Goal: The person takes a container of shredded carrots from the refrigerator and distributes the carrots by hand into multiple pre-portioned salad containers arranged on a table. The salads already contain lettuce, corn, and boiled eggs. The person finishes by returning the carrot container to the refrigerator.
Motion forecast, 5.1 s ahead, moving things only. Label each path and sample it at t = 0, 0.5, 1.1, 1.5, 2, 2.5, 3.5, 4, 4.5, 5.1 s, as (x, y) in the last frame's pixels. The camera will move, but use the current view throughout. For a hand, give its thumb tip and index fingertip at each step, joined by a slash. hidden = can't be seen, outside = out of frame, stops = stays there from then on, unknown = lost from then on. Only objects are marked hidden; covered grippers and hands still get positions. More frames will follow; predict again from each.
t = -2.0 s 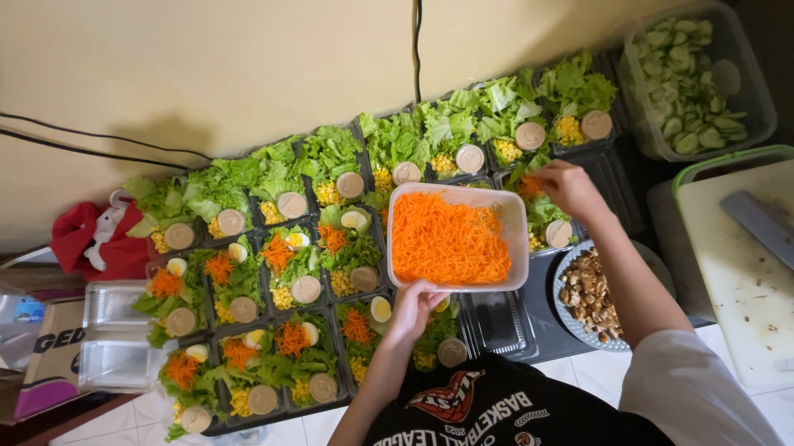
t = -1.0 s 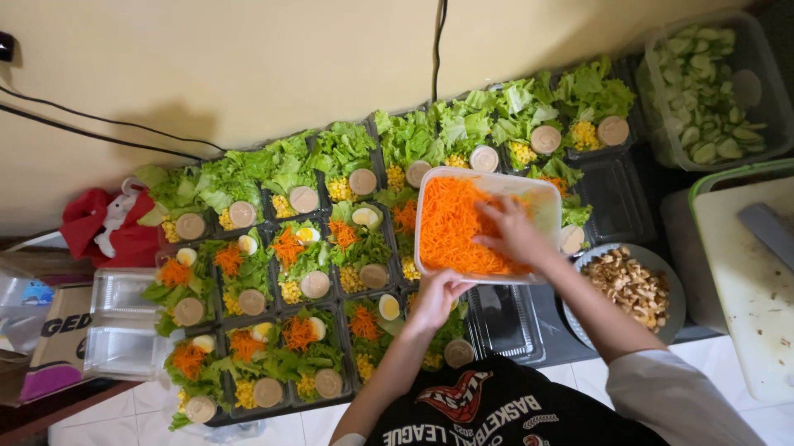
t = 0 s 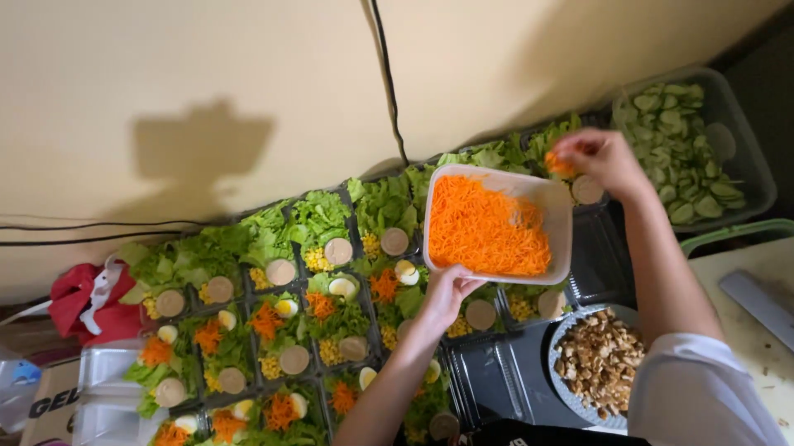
clear plastic tub of shredded carrots: (498, 225) (476, 235) (468, 236) (483, 229) (477, 233) (446, 247) (450, 237) (432, 245) (398, 264) (378, 268)
pinch of shredded carrot: (560, 162) (546, 144) (563, 141) stops
pinch of shredded carrot: hidden hidden hidden hidden (489, 215) (483, 158) (499, 156) stops
pinch of shredded carrot: hidden hidden hidden hidden hidden hidden hidden (439, 245) (435, 173) (430, 175)
left hand: (470, 274)/(462, 259) (452, 284)/(447, 269) (444, 286)/(440, 277) (459, 281)/(454, 267) (453, 283)/(446, 267) (425, 292)/(422, 271) (433, 292)/(426, 276) (416, 294)/(410, 276) (383, 317)/(381, 301) (365, 320)/(366, 308)
right hand: (552, 159)/(552, 151) (537, 143)/(539, 136) (566, 134)/(568, 128) (474, 233)/(470, 206) (479, 225)/(469, 212) (483, 167)/(477, 167) (445, 277)/(436, 249) (431, 259)/(417, 257) (432, 182)/(420, 178) (428, 175)/(417, 173)

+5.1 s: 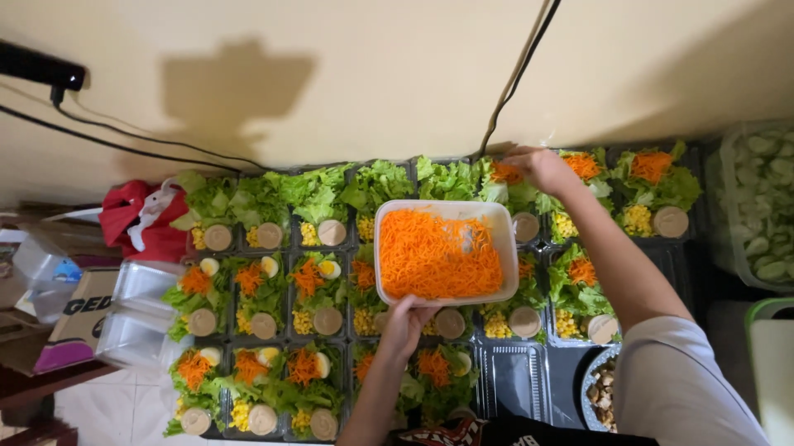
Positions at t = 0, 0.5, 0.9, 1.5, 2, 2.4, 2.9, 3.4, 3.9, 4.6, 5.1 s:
clear plastic tub of shredded carrots: (447, 253) (459, 264) (438, 270) (428, 253) (406, 244) (366, 263) (364, 255) (351, 276) (283, 292) (268, 251) (259, 252)
pinch of shredded carrot: hidden hidden hidden (434, 241) (427, 213) (437, 174) (447, 175) (454, 173) stops
pinch of shredded carrot: hidden hidden hidden hidden hidden hidden hidden hidden (353, 274) (361, 179) (370, 177)
left hand: (425, 301)/(424, 289) (440, 315)/(427, 287) (422, 327)/(413, 302) (407, 303)/(402, 280) (386, 296)/(387, 281) (349, 307)/(351, 299) (350, 304)/(350, 296) (331, 326)/(334, 304) (270, 338)/(276, 319) (252, 295)/(252, 298) (239, 295)/(237, 300)
right hand: (516, 171)/(505, 166) (432, 291)/(432, 255) (438, 293)/(418, 285) (418, 271)/(400, 258) (411, 230)/(395, 217) (426, 181)/(418, 169) (451, 176)/(443, 174) (368, 306)/(358, 285) (332, 301)/(324, 292) (334, 185)/(328, 176) (347, 180)/(342, 172)

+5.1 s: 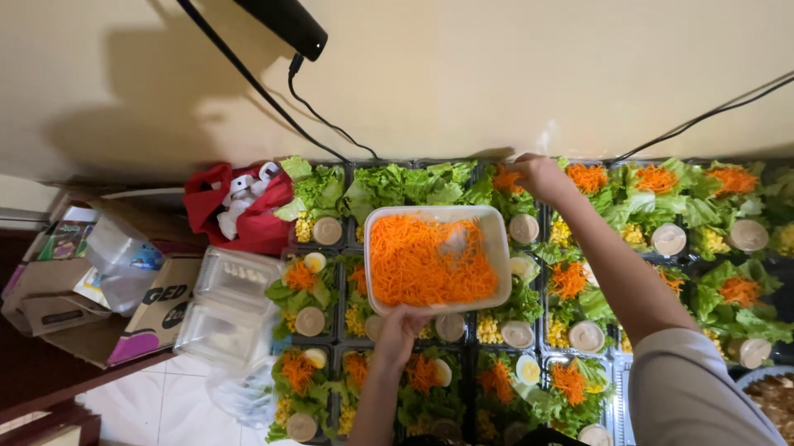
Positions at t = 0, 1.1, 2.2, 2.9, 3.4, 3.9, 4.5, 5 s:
clear plastic tub of shredded carrots: (438, 260) (385, 306) (354, 273) (357, 275) (347, 277) (322, 282) (302, 277) (285, 285)
pinch of shredded carrot: hidden (435, 273) (436, 184) (440, 184) (446, 182) stops
pinch of shredded carrot: hidden hidden hidden hidden hidden (383, 256) (378, 177) (379, 182)
left hand: (415, 307)/(417, 313) (378, 365)/(371, 347) (340, 321)/(348, 320) (342, 319)/(346, 325) (338, 327)/(329, 304) (321, 335)/(313, 332) (295, 327)/(294, 312) (282, 330)/(281, 332)
right hand: (510, 183)/(503, 174) (424, 308)/(418, 289) (412, 187)/(407, 178) (425, 195)/(421, 185) (381, 285)/(377, 263) (343, 284)/(327, 271) (354, 191)/(351, 192) (344, 198)/(334, 190)

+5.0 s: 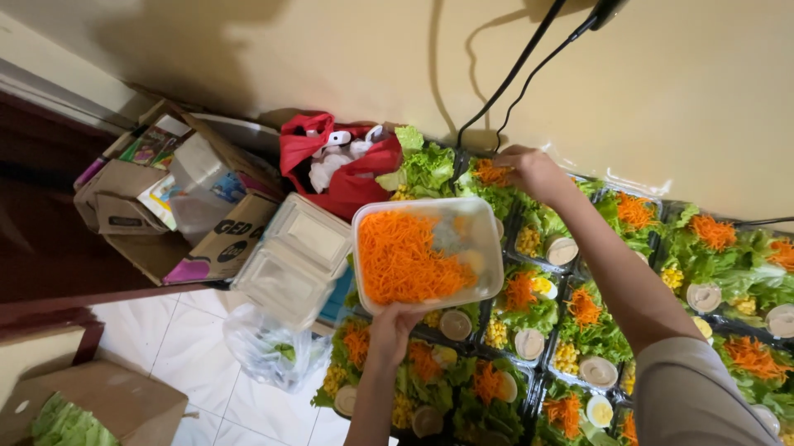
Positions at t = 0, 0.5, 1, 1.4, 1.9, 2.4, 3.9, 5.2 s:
clear plastic tub of shredded carrots: (428, 255) (432, 260) (393, 258) (388, 250) (371, 259) (370, 257) (395, 252) (382, 246)
pinch of shredded carrot: hidden hidden (428, 264) (425, 233) (414, 147) (419, 153) stops
left hand: (414, 301)/(415, 304) (421, 317)/(415, 304) (389, 310)/(371, 320) (385, 301)/(381, 288) (358, 307)/(359, 293) (358, 305)/(355, 286) (381, 301)/(375, 283) (371, 292)/(381, 296)
right hand: (498, 181)/(490, 171) (434, 299)/(433, 273) (421, 286)/(407, 263) (408, 249)/(397, 232) (413, 149)/(403, 140) (422, 160)/(411, 154) (429, 161)/(425, 157) (426, 156)/(424, 152)

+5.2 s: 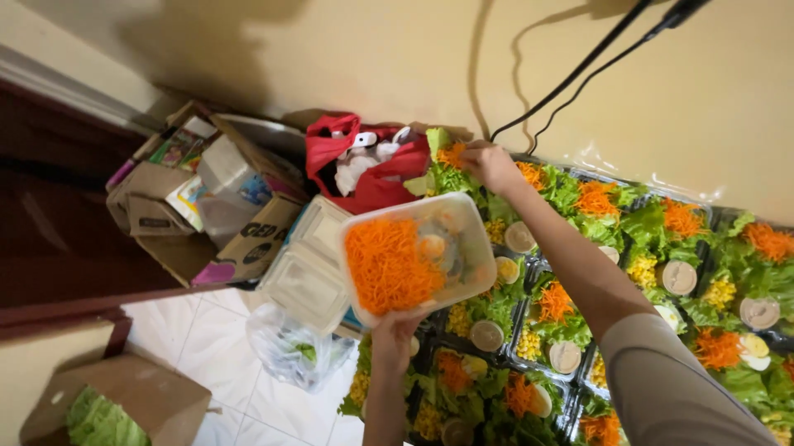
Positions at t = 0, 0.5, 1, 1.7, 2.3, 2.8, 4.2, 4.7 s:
clear plastic tub of shredded carrots: (418, 259) (473, 271) (617, 335) (561, 305) (677, 335) outside outside outside
left hand: (406, 308)/(417, 312) (460, 327)/(464, 315) (592, 387)/(585, 367) (539, 357)/(534, 331) (651, 382)/(636, 355) outside/(761, 417) outside outside
right hand: (463, 164)/(461, 160) (480, 290)/(477, 278) (634, 356)/(626, 350) (662, 218)/(656, 208) (653, 374)/(644, 359) outside outside outside

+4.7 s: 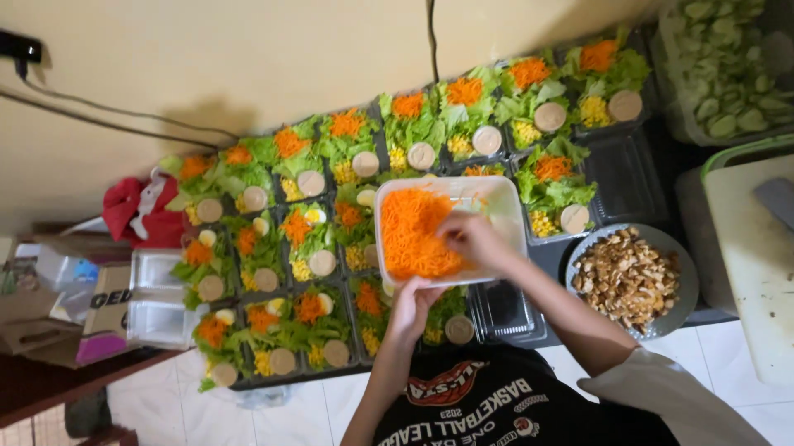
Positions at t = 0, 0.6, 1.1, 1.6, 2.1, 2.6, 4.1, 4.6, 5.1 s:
clear plastic tub of shredded carrots: (450, 232) (402, 266) (416, 270) (491, 310) outside outside outside hidden hidden
left hand: (431, 278)/(425, 261) (389, 311)/(383, 295) (403, 321)/(395, 301) (473, 357)/(470, 351) outside outside outside outside outside
right hand: (448, 243)/(436, 239) (493, 191)/(486, 184) (556, 178)/(549, 173) (546, 262)/(534, 258) outside outside outside unknown

